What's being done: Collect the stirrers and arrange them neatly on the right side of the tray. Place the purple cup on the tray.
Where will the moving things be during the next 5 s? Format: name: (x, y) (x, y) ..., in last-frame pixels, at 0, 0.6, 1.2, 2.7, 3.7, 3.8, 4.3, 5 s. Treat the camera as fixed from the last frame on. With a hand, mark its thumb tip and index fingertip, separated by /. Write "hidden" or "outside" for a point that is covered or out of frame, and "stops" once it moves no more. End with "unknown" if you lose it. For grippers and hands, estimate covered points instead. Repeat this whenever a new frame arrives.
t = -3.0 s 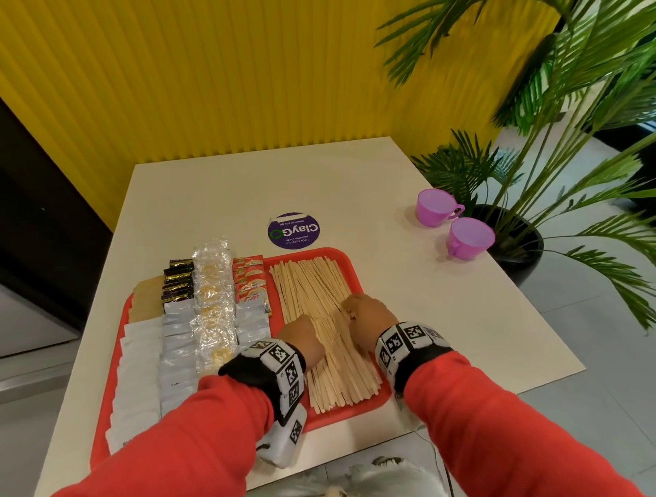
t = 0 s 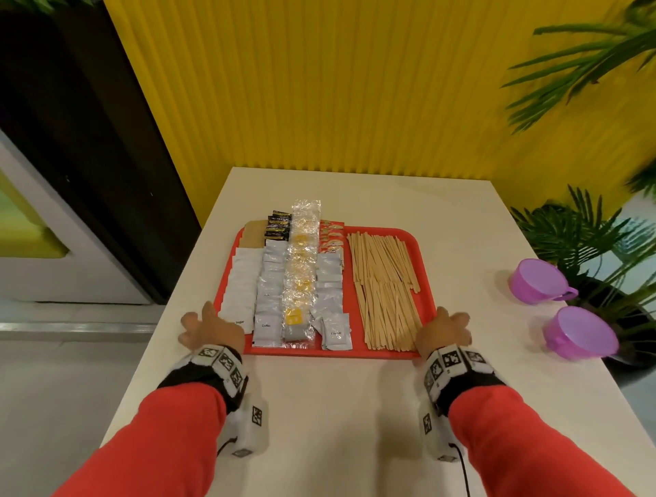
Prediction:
red plastic tray: (327, 290) (324, 288) (324, 288) (325, 273) (326, 237) stops
pale grey coffee sachet: (336, 331) (334, 331) (331, 331) (329, 268) stops
left hand: (224, 327)/(209, 303) (316, 339)/(315, 340) (318, 335)/(322, 319) (232, 324)/(217, 303) (242, 275)/(225, 256) (242, 275)/(225, 256) (246, 276)/(225, 261) (421, 310)/(414, 300)
right hand: (429, 334)/(435, 318) (340, 328)/(341, 309) (342, 334)/(344, 320) (429, 326)/(422, 316) (417, 280)/(417, 274) (417, 281)/(417, 275) (417, 290)/(432, 276) (609, 346)/(599, 335)

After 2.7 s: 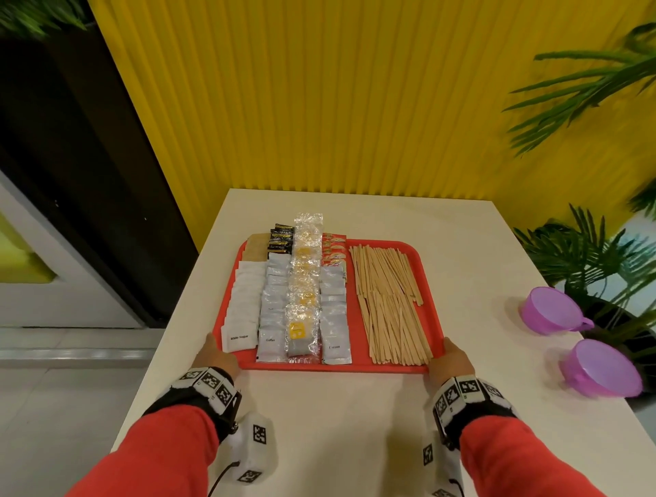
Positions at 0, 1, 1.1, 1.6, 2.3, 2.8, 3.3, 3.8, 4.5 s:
red plastic tray: (329, 303) (328, 263) stops
purple plastic cup: (602, 370) (602, 370) (602, 370) (602, 370) (602, 370) (593, 367) (530, 319) (462, 299) (381, 269)
purple plastic cup: (551, 312) (551, 312) (551, 312) (551, 312) (551, 312) (551, 312) (551, 312) (544, 303) (459, 249)
left hand: (230, 361)/(214, 338) (240, 306)/(223, 285) (240, 306)/(222, 285) (245, 308)/(222, 291) (432, 345)/(424, 334) (582, 391)/(585, 394) (516, 334)/(526, 348) (445, 311)/(454, 323) (358, 280)/(365, 290)
right hand: (440, 360)/(432, 348) (424, 307)/(423, 301) (423, 309)/(423, 301) (425, 319)/(439, 304) (634, 385)/(623, 374) outside (613, 325)/(601, 318) (558, 327)/(552, 323) (474, 263)/(470, 268)

